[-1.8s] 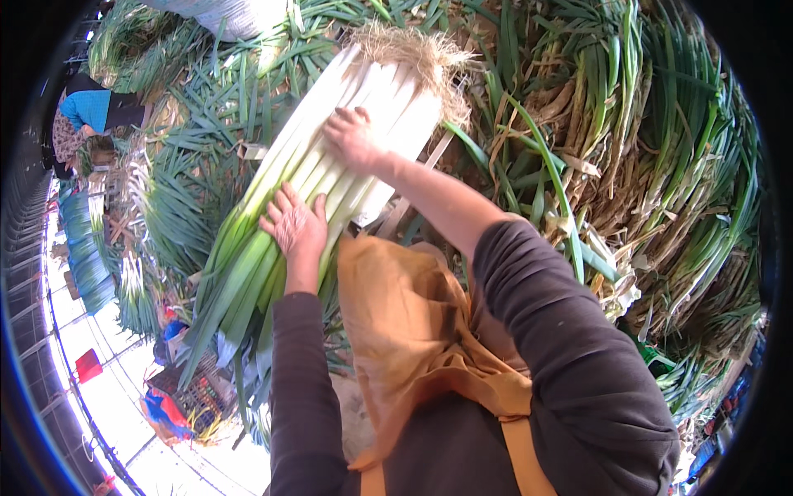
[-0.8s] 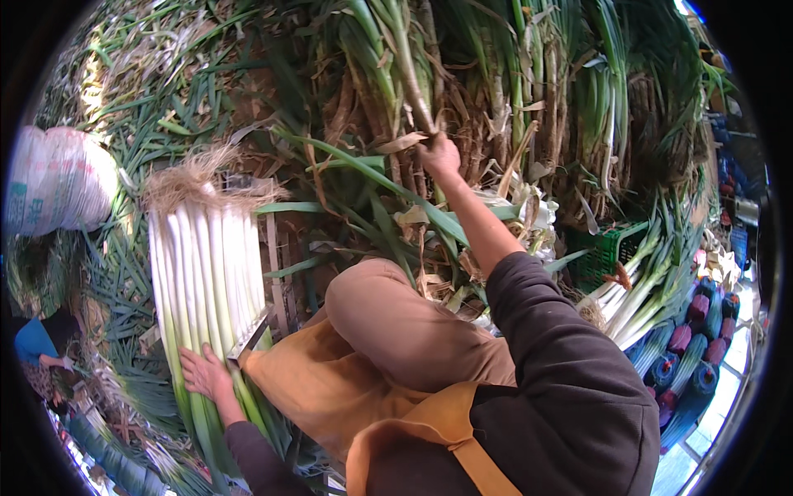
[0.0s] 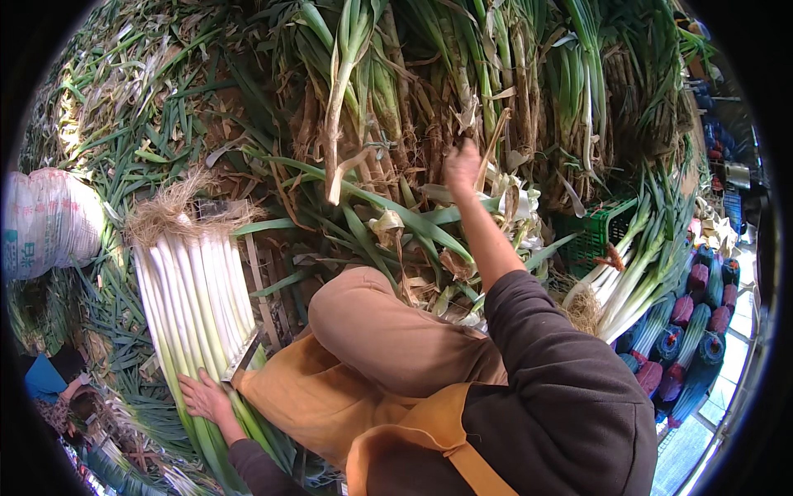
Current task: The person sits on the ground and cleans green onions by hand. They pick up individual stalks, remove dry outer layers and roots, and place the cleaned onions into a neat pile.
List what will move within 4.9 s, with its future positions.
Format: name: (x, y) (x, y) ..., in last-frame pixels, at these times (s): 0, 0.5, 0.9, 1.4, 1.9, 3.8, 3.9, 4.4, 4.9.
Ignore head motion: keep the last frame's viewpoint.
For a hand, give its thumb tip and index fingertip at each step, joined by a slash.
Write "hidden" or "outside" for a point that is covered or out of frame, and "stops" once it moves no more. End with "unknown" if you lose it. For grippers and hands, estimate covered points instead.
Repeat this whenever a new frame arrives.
thick green onion with long white stalk: (461, 77) (431, 84) (437, 116) (429, 184) (424, 220) outside outside (377, 484) (302, 393)
left hand: (200, 371)/(178, 375) (201, 371)/(177, 376) (199, 368)/(177, 372) (367, 232)/(360, 200) (450, 296)/(450, 288) unknown
right hand: (447, 148)/(459, 139) (445, 161)/(455, 154) (437, 225)/(431, 230) (484, 333)/(494, 320) (490, 321)/(500, 305) (472, 437)/(438, 404) (461, 431)/(441, 396) (511, 435)/(477, 430) (482, 380)/(476, 358)

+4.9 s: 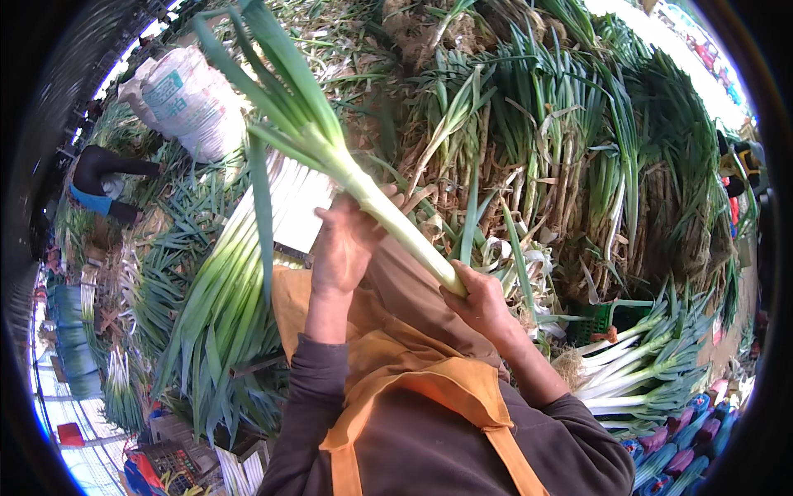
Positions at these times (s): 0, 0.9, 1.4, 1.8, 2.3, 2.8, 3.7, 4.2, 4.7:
thick green onion with long white stalk: (353, 180) (357, 188) (387, 184) (370, 191) (355, 196) (344, 218) (359, 232) (340, 214) (298, 231)
left hand: (341, 206)/(372, 188) (371, 217)/(376, 218) (401, 252)/(400, 247) (387, 225)/(376, 213) (355, 216)/(352, 213) (346, 237)/(339, 230) (354, 238)/(371, 225) (366, 239)/(378, 233) (272, 236)/(301, 191)
right hand: (444, 294)/(446, 266) (447, 294)/(452, 272) (448, 301)/(452, 276) (433, 310)/(437, 282) (429, 312)/(432, 284) (426, 326)/(427, 300) (437, 333)/(440, 312) (424, 334)/(420, 316) (423, 311)/(431, 297)

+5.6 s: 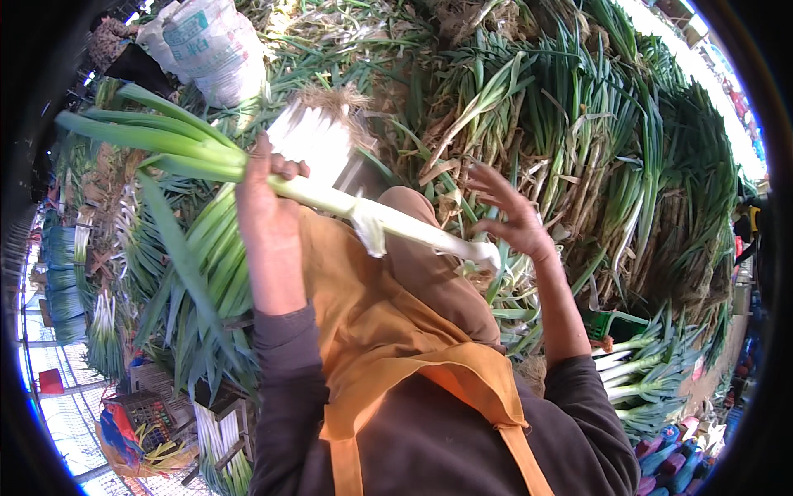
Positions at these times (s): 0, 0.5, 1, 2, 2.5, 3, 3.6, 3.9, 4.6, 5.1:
thick green onion with long white stalk: (283, 184) (281, 203) (242, 215) (375, 322) (385, 350) (407, 344) (328, 263) (342, 264) (673, 354) (612, 408)
left hand: (262, 139)/(267, 153) (267, 174)/(271, 186) (227, 175)/(237, 187) (382, 362)/(364, 348) (369, 361)/(368, 358) (366, 356)/(367, 357) (321, 278)/(308, 267) (320, 279)/(309, 255) (491, 214)/(507, 174) (410, 209)/(412, 196)
right hand: (484, 229)/(483, 190) (434, 236)/(433, 235) (510, 224)/(508, 223) (473, 180)/(478, 172) (475, 187)/(472, 191) (498, 179)/(500, 182) (508, 154)/(506, 149) (420, 254)/(403, 233) (652, 352)/(654, 354) (615, 400)/(614, 406)

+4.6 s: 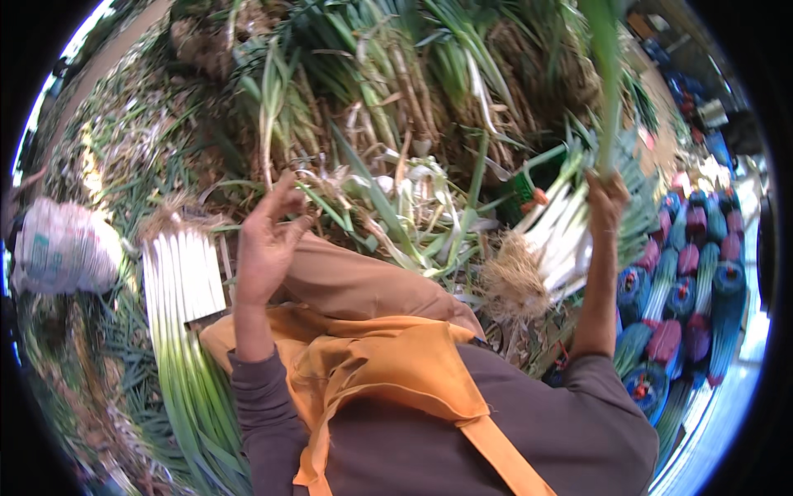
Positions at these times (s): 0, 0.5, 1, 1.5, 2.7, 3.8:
thick green onion with long white stalk: (606, 161) (597, 239) hidden hidden hidden hidden
thick green onion with dry outer leaves: hidden (401, 73) (401, 73) (390, 72) (257, 139) (188, 175)
left hand: (306, 218)/(290, 173) (268, 258)/(264, 245) (259, 235)/(256, 225) (262, 238)/(258, 227) (236, 128)/(242, 120) (279, 225)/(277, 211)
right hand: (582, 177)/(587, 176) (593, 231)/(597, 236) (385, 138)/(385, 129) (396, 118)/(401, 126) (291, 162)/(290, 146) (302, 267)/(300, 256)

